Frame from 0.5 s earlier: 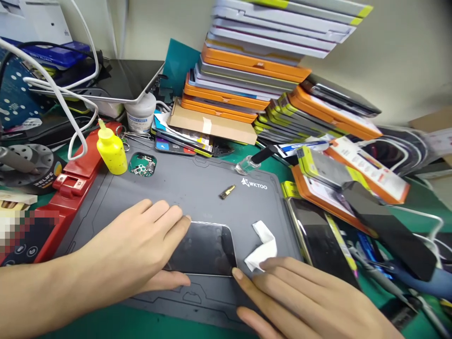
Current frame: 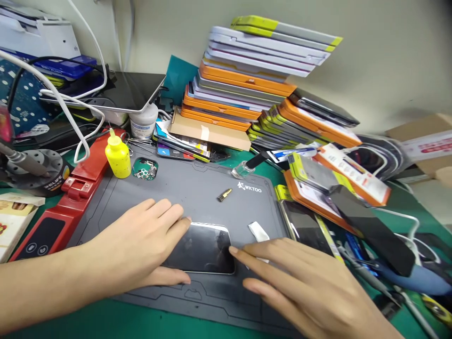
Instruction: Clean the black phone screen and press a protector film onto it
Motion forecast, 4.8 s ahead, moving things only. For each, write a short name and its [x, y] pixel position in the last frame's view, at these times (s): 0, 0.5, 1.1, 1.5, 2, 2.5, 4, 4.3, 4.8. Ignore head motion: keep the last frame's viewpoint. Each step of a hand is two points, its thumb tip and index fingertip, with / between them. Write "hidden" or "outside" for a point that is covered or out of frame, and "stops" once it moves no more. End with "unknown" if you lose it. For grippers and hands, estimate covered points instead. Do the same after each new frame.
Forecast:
clear screen protector film: [196, 248] [195, 250] [183, 250] [183, 250] [183, 250] [183, 250] [183, 250] [183, 250] [196, 246]
white cleaning wipe: [260, 235] [260, 235] [260, 235] [260, 235] [260, 235] hidden [248, 234] [249, 224] [249, 224]
left hand: [187, 279]/[184, 226] [195, 284]/[182, 230] [165, 204]/[186, 207] [163, 209]/[183, 208] [166, 190]/[180, 208] [171, 181]/[182, 203] [174, 199]/[179, 217] [169, 215]/[181, 210] [154, 270]/[198, 231]
right hand: [250, 276]/[232, 256] [236, 270]/[220, 251] [219, 293]/[203, 251] [203, 295]/[188, 252] [165, 300]/[156, 249] [189, 298]/[172, 239] [250, 242]/[236, 230] [249, 227]/[230, 209] [238, 271]/[223, 254]

